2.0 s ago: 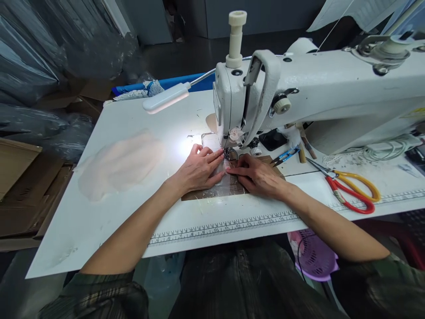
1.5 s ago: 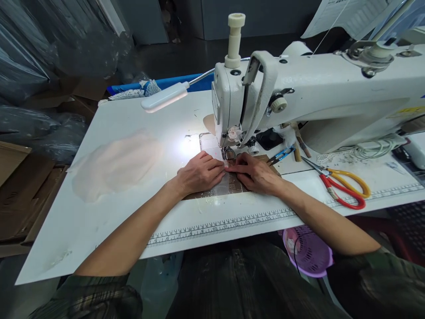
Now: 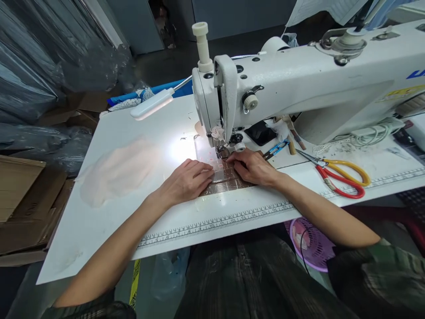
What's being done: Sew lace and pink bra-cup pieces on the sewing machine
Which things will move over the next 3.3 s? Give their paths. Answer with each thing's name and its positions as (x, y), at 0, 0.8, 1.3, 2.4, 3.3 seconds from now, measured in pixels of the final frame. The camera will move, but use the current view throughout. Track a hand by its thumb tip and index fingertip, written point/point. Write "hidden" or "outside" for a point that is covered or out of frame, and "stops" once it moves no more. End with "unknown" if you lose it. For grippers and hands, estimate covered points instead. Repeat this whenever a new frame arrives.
sheer pink mesh piece: (215, 167) (215, 168) (215, 165) (209, 158) (203, 148)
left hand: (210, 179)/(215, 175) (216, 184)/(220, 180) (217, 186)/(220, 176) (216, 178)/(218, 163) (217, 172)/(216, 155)
right hand: (235, 163)/(226, 164) (232, 171)/(220, 170) (230, 170)/(219, 164) (227, 167)/(217, 162) (234, 155)/(232, 158)

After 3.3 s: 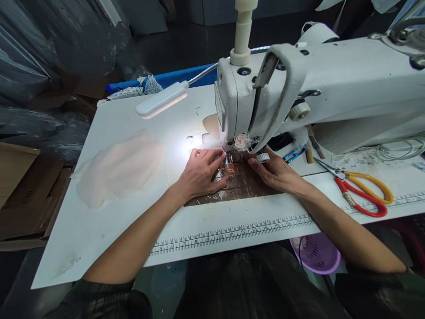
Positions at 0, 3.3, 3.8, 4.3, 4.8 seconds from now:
sheer pink mesh piece: hidden hidden hidden (117, 172) (141, 184)
left hand: (228, 178)/(227, 159) (188, 127)/(187, 122) (140, 143)/(138, 136) (93, 170)/(97, 167) (149, 180)/(150, 183)

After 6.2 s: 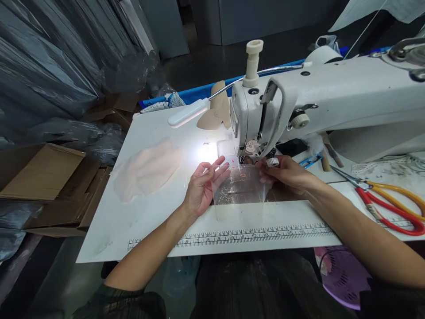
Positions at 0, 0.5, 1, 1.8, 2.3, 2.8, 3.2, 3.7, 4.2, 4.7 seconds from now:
sheer pink mesh piece: (240, 188) (236, 191) (244, 182) (223, 187) (229, 186) (232, 184) (232, 184) (233, 184) (232, 185) (239, 185)
left hand: (218, 168)/(212, 170) (221, 174)/(215, 176) (226, 184)/(227, 176) (219, 186)/(213, 175) (225, 182)/(214, 169) (227, 180)/(213, 167) (226, 182)/(212, 168) (226, 183)/(212, 167) (225, 182)/(212, 168) (235, 181)/(233, 178)
right hand: (253, 167)/(258, 170) (260, 207)/(258, 196) (260, 174)/(267, 172) (246, 184)/(236, 178) (252, 181)/(240, 174) (256, 181)/(243, 177) (255, 180)/(243, 176) (256, 182)/(243, 178) (258, 188)/(245, 187) (256, 190)/(242, 186)

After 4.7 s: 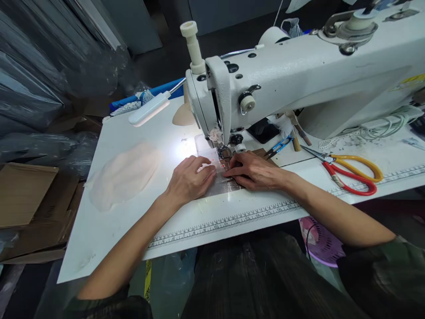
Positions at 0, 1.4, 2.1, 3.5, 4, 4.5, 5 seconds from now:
sheer pink mesh piece: (218, 177) (215, 175) (219, 172) (211, 157) (217, 169) (219, 172) (221, 170)
left hand: (213, 174)/(212, 171) (218, 172)/(222, 157) (219, 180)/(221, 174) unknown
right hand: (235, 179)/(222, 177) (232, 173)/(221, 172) (233, 174)/(221, 170) (241, 159)/(232, 158) (237, 165)/(228, 163) (228, 175)/(225, 175) (233, 166)/(226, 165)

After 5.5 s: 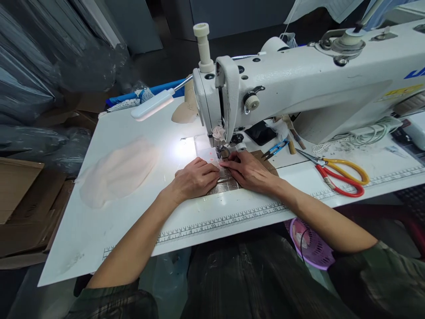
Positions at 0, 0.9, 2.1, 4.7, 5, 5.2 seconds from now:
sheer pink mesh piece: (216, 167) (215, 162) (205, 151) hidden hidden hidden
sheer pink mesh piece: hidden hidden hidden (115, 175) (131, 186) (200, 198)
left hand: (218, 178)/(220, 179) (219, 179)/(219, 171) (219, 175)/(216, 157) (87, 175)/(93, 171) (131, 181)/(136, 178) (199, 206)/(207, 199)
right hand: (230, 170)/(220, 166) (226, 170)/(218, 162) (233, 154)/(233, 160) unknown

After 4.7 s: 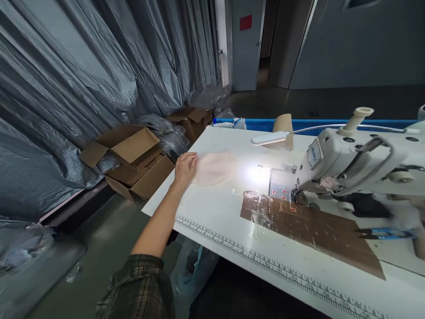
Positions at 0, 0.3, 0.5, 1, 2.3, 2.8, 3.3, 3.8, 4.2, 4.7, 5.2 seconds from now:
sheer pink mesh piece: (207, 167) (220, 181) (274, 224) (296, 287) (299, 217) (285, 214) (280, 211) (284, 210) (283, 210) (283, 211) (288, 214)
left hand: (197, 159)/(198, 158) (222, 177)/(225, 176) (270, 230)/(281, 229) (310, 264)/(307, 258) (289, 242)/(293, 213) (287, 213)/(275, 202) (282, 211)/(272, 194) (281, 209)/(272, 194) (281, 210)/(271, 194) (279, 208)/(271, 193) (285, 208)/(284, 203)

